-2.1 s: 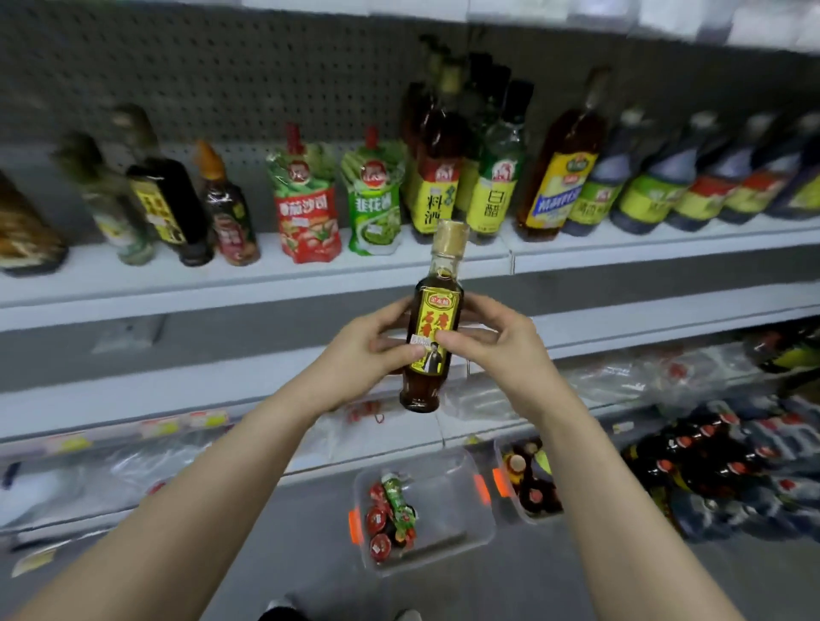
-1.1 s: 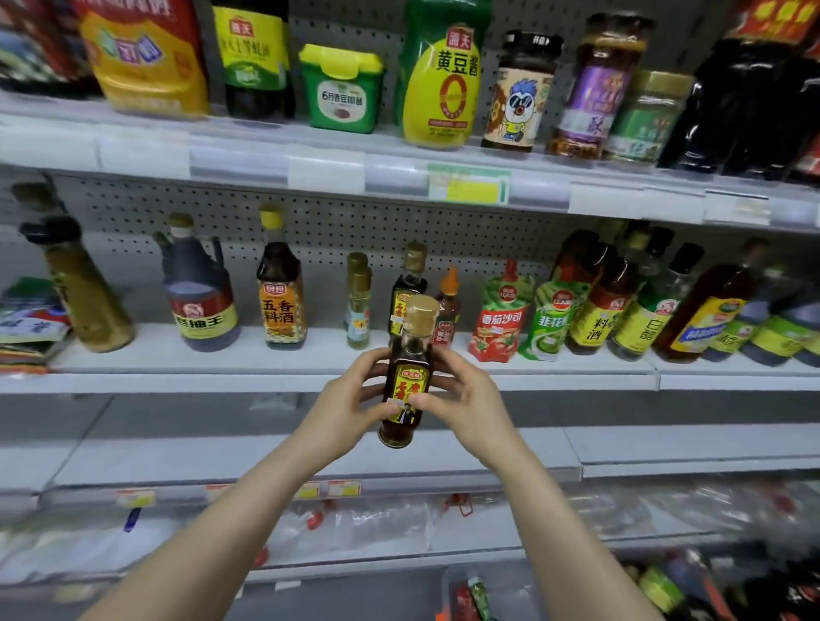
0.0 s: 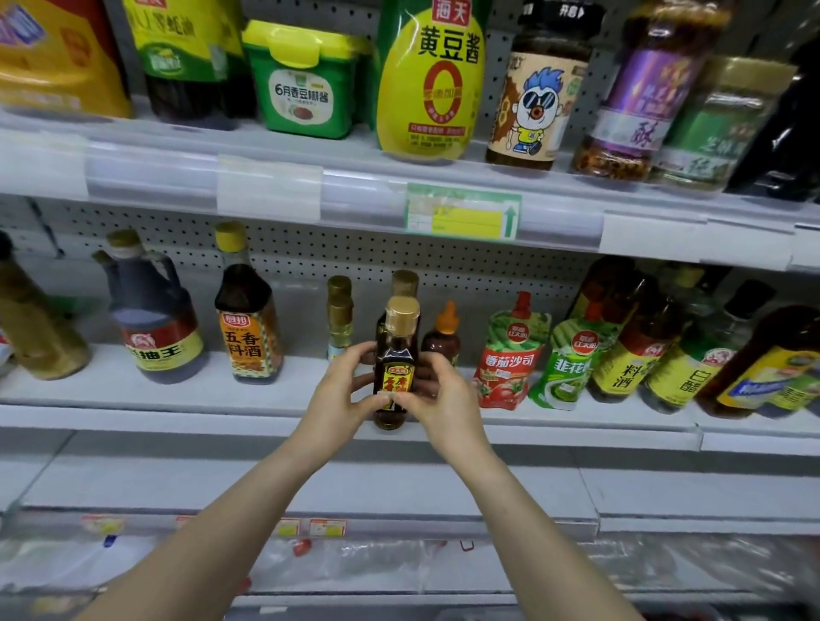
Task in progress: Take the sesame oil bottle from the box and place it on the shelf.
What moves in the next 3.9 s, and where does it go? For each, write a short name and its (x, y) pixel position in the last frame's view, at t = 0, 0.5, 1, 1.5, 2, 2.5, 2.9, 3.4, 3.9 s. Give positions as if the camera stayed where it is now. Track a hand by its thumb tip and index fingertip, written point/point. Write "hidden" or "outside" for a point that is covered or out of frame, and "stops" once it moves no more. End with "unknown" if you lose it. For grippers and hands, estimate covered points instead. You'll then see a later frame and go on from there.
sesame oil bottle with gold cap: (396, 366) (395, 361) (393, 359) (394, 359) (397, 349) (395, 345) (392, 345) (392, 336) (393, 330)
left hand: (389, 395)/(380, 344) (391, 390)/(370, 334) (384, 390)/(380, 336) (384, 390)/(377, 345) (384, 382)/(372, 338) (379, 387)/(376, 354) (375, 399)/(371, 365) (380, 396)/(375, 357) (375, 391)/(373, 351)
right hand: (389, 392)/(408, 359) (391, 387)/(415, 350) (397, 392)/(409, 343) (397, 391)/(411, 363) (402, 383)/(413, 361) (400, 387)/(409, 368) (402, 412)/(411, 378) (388, 408)/(399, 369) (393, 404)/(398, 363)

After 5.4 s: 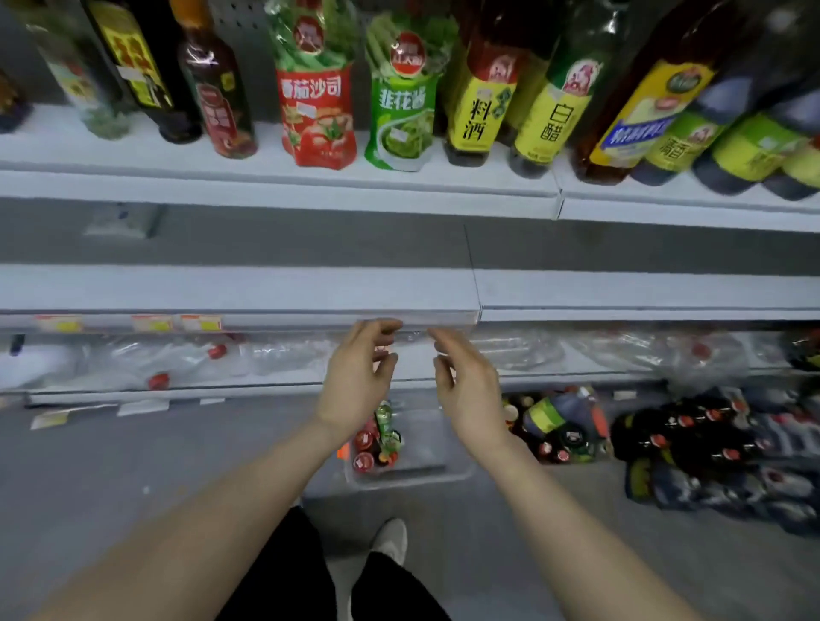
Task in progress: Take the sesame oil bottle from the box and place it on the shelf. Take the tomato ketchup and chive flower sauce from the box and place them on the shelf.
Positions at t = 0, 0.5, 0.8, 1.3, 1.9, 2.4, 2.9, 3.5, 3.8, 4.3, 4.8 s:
red tomato ketchup pouch: (372, 428) (372, 428) (372, 428) (372, 428) (372, 428) (393, 434) (412, 430) (431, 421) (447, 402) (446, 362) (269, 313)
green chive flower sauce pouch: (386, 431) (386, 431) (386, 431) (386, 431) (388, 433) (401, 418) (393, 440) (402, 425) (398, 402) (366, 374) (139, 344)
left hand: (386, 353)/(400, 325) (387, 438)/(394, 417) (379, 465)/(386, 442) (379, 458)/(385, 442) (375, 454)/(385, 441) (381, 432)/(388, 414) (398, 437)/(397, 426) (404, 412)/(404, 408) (399, 385)/(400, 381) (366, 343)/(364, 345) (83, 300)/(100, 301)
right hand: (447, 362)/(434, 331) (451, 445)/(442, 418) (426, 457)/(423, 435) (400, 455)/(406, 445) (391, 450)/(391, 455) (404, 426)/(410, 421) (405, 428)/(417, 414) (433, 411)/(427, 410) (459, 385)/(454, 384) (465, 331)/(458, 331) (252, 260)/(244, 261)

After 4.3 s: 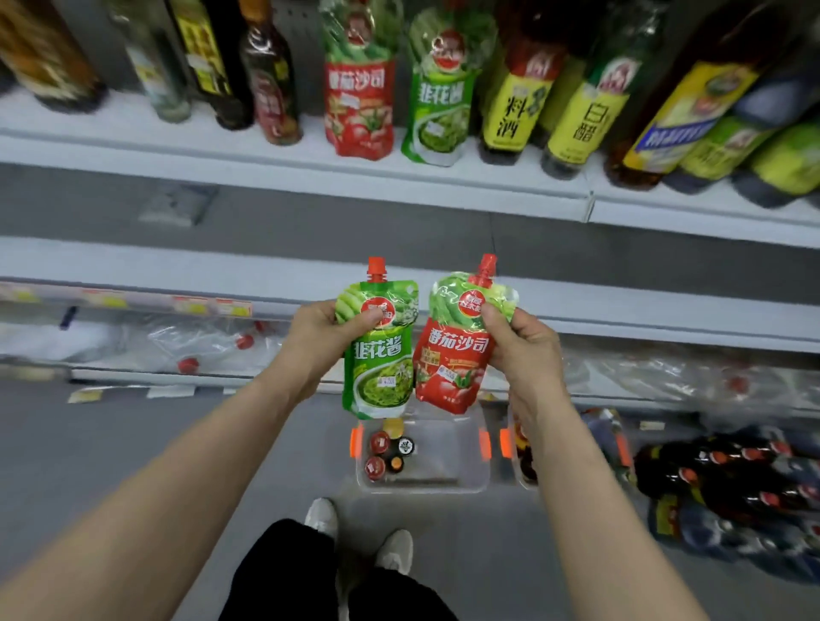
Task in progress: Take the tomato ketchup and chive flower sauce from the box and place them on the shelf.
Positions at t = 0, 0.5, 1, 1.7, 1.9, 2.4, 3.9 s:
red tomato ketchup pouch: (460, 342) (259, 271) outside (276, 134) (349, 97) (346, 78) (346, 95)
green chive flower sauce pouch: (378, 348) (25, 290) outside outside (96, 95) (182, 96) (163, 80)
left hand: (380, 315)/(377, 317) (105, 233)/(122, 240) outside (93, 120)/(127, 140) (166, 98)/(188, 123) (218, 103)/(233, 125) (231, 114)/(242, 130)
right hand: (481, 308)/(473, 308) (269, 209)/(261, 209) outside (305, 91)/(301, 89) (377, 66)/(370, 54) (371, 46)/(359, 31) (331, 135)/(362, 116)

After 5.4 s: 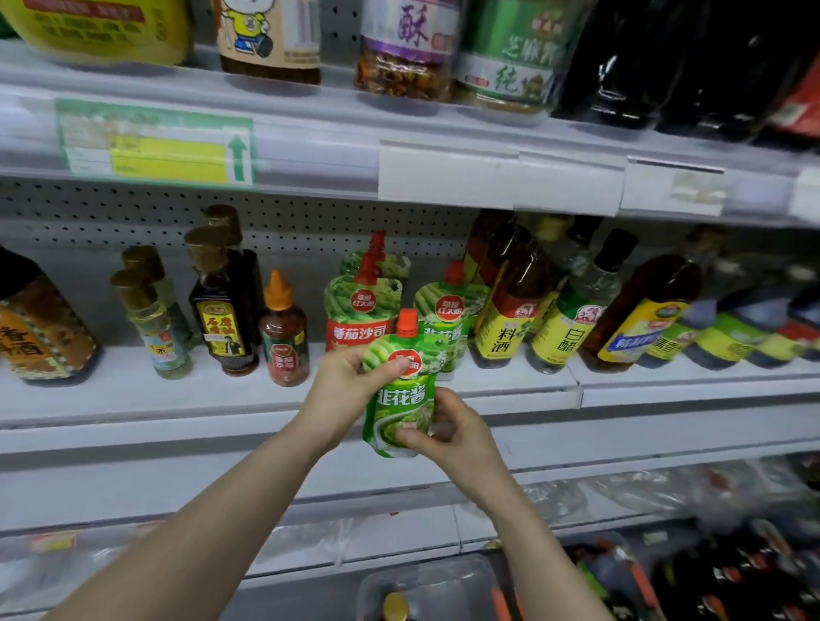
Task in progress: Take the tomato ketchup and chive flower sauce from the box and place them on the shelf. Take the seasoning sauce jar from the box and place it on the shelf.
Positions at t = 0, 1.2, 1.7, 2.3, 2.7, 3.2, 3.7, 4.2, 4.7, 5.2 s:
green chive flower sauce pouch: (402, 392) (452, 343) (453, 337) (450, 324) stops
left hand: (406, 363)/(407, 360) (431, 391)/(421, 349) (435, 399)/(424, 348) (432, 396)/(429, 352) (367, 396)/(334, 350) (373, 394)/(343, 343) (372, 395)/(342, 343) (374, 474)/(380, 442) (458, 544)/(457, 519) outside
right hand: (400, 428)/(408, 396) (446, 367)/(461, 345) (457, 382)/(474, 353) (450, 369)/(461, 351) (382, 368)/(394, 339) (395, 358)/(400, 332) (398, 367)/(406, 331) (431, 472)/(428, 441) (509, 545)/(494, 517) outside/(492, 607)

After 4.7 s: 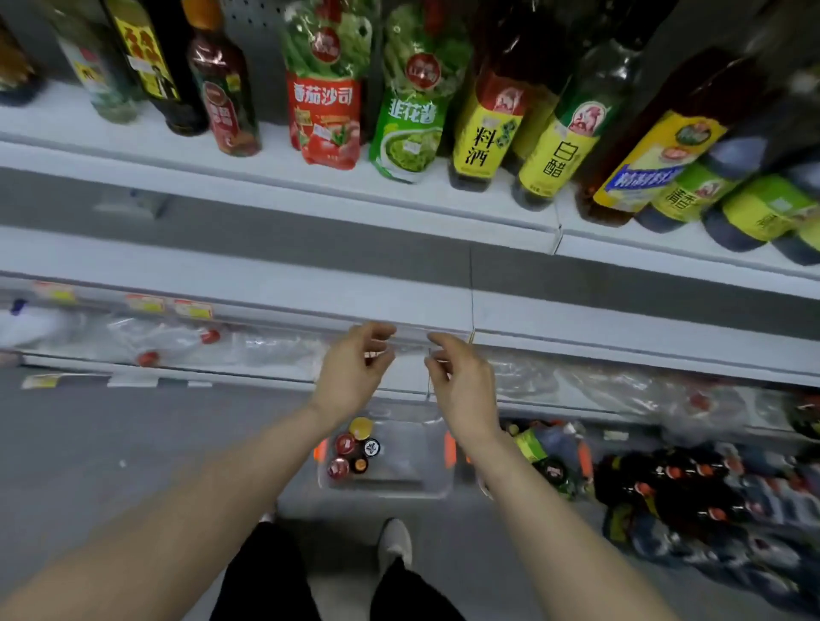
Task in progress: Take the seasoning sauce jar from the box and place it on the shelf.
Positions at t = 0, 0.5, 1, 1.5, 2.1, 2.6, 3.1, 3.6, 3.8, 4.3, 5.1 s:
black-lidded sauce jar with cartoon label: (370, 448) (370, 448) (370, 448) (370, 448) (372, 457) (381, 450) (382, 442) (395, 420) (413, 406) (452, 359) outside
left hand: (387, 351)/(392, 332) (373, 458)/(369, 443) (364, 492)/(358, 474) (369, 473)/(366, 459) (376, 466)/(370, 456) (372, 458)/(381, 447) (383, 458)/(376, 422) (399, 446)/(382, 394) (410, 436)/(392, 373) (471, 392)/(428, 297) unknown
right hand: (436, 363)/(429, 337) (431, 447)/(422, 425) (407, 474)/(402, 455) (386, 468)/(384, 448) (374, 467)/(373, 450) (380, 463)/(383, 447) (390, 432)/(388, 427) (400, 404)/(394, 395) (421, 376)/(404, 373) (433, 347)/(431, 304) unknown

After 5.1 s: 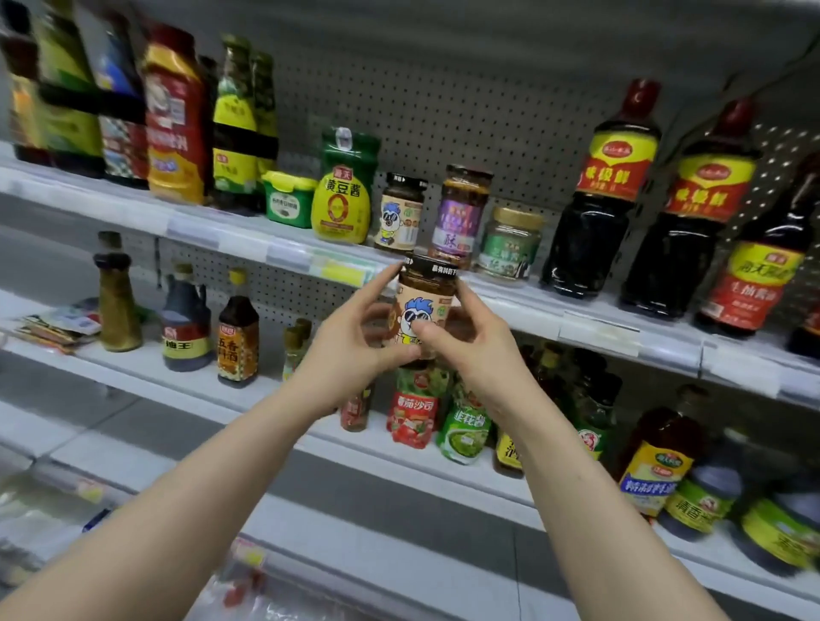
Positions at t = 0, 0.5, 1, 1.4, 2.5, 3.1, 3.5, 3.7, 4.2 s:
black-lidded sauce jar with cartoon label: (422, 309) (389, 192) (389, 203) (397, 203) (385, 205) (394, 206) (396, 204) (401, 200) (401, 200)
left hand: (420, 347)/(400, 260) (384, 233)/(371, 144) (387, 242)/(375, 159) (395, 238)/(384, 164) (359, 254)/(378, 217) (382, 246)/(390, 213) (388, 244)/(393, 212) (370, 251)/(381, 223) (402, 390)/(414, 364)
right hand: (413, 321)/(427, 273) (383, 198)/(415, 178) (386, 211)/(410, 186) (393, 211)/(411, 188) (392, 251)/(390, 219) (402, 241)/(403, 220) (405, 241)/(403, 219) (410, 254)/(406, 227) (453, 389)/(446, 367)

